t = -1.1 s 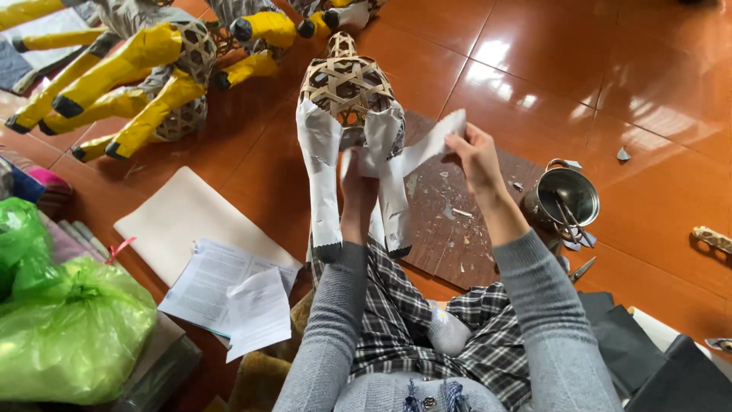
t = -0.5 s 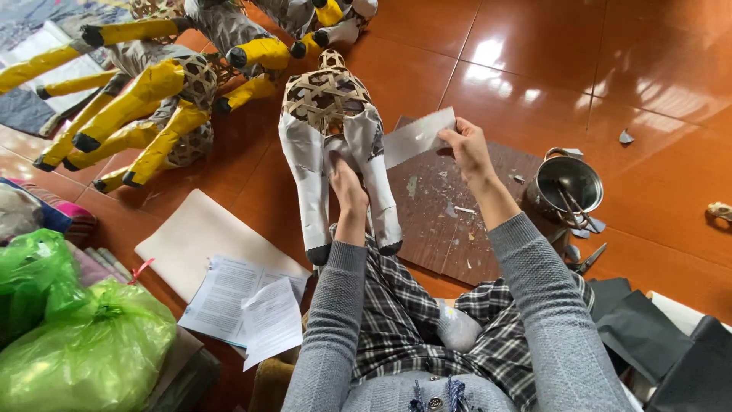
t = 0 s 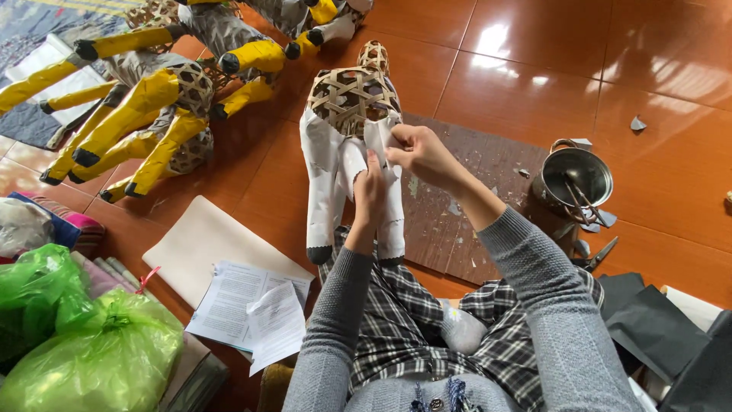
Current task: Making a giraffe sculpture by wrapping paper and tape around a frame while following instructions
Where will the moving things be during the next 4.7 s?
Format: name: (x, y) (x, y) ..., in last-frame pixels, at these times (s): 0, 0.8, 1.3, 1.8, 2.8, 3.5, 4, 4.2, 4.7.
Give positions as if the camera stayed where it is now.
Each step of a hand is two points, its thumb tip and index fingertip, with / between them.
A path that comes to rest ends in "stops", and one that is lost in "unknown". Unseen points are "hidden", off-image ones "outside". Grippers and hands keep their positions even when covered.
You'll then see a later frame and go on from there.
woven bamboo giraffe frame with white legs: (352, 132) (358, 124) (365, 117) (348, 122) (349, 125) (351, 128) (352, 129) (348, 129) (359, 126)
white paper strip: (375, 143) (363, 141) (362, 133) (393, 119) (380, 132) hidden hidden hidden hidden
left hand: (372, 140)/(385, 171) (348, 147)/(364, 146) (371, 135)/(395, 155) (398, 149)/(402, 113) (357, 120)/(358, 116) (408, 182)/(367, 154) (412, 188)/(367, 159) (408, 185)/(367, 156) (391, 213)/(376, 189)
right hand: (388, 156)/(390, 155) (376, 161)/(369, 149) (384, 147)/(375, 141) (397, 126)/(394, 125) (385, 142)/(376, 146) (382, 109)/(400, 95) (406, 129)/(382, 131) (399, 130)/(378, 136) (428, 141)/(396, 146)

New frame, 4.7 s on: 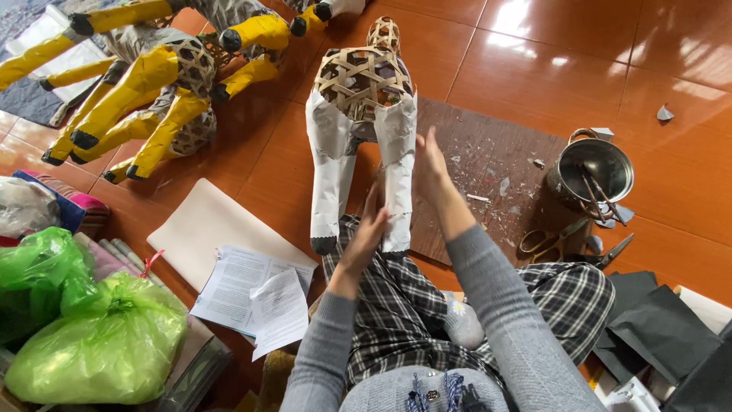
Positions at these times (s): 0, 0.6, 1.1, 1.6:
woven bamboo giraffe frame with white legs: (363, 114) (363, 114) (478, 62) outside
left hand: (393, 208)/(380, 181) (329, 216)/(331, 195) (463, 229)/(446, 162) (367, 170)/(380, 178)
right hand: (436, 130)/(402, 134) (382, 235)/(407, 186) (444, 219)/(489, 197) (436, 138)/(429, 132)

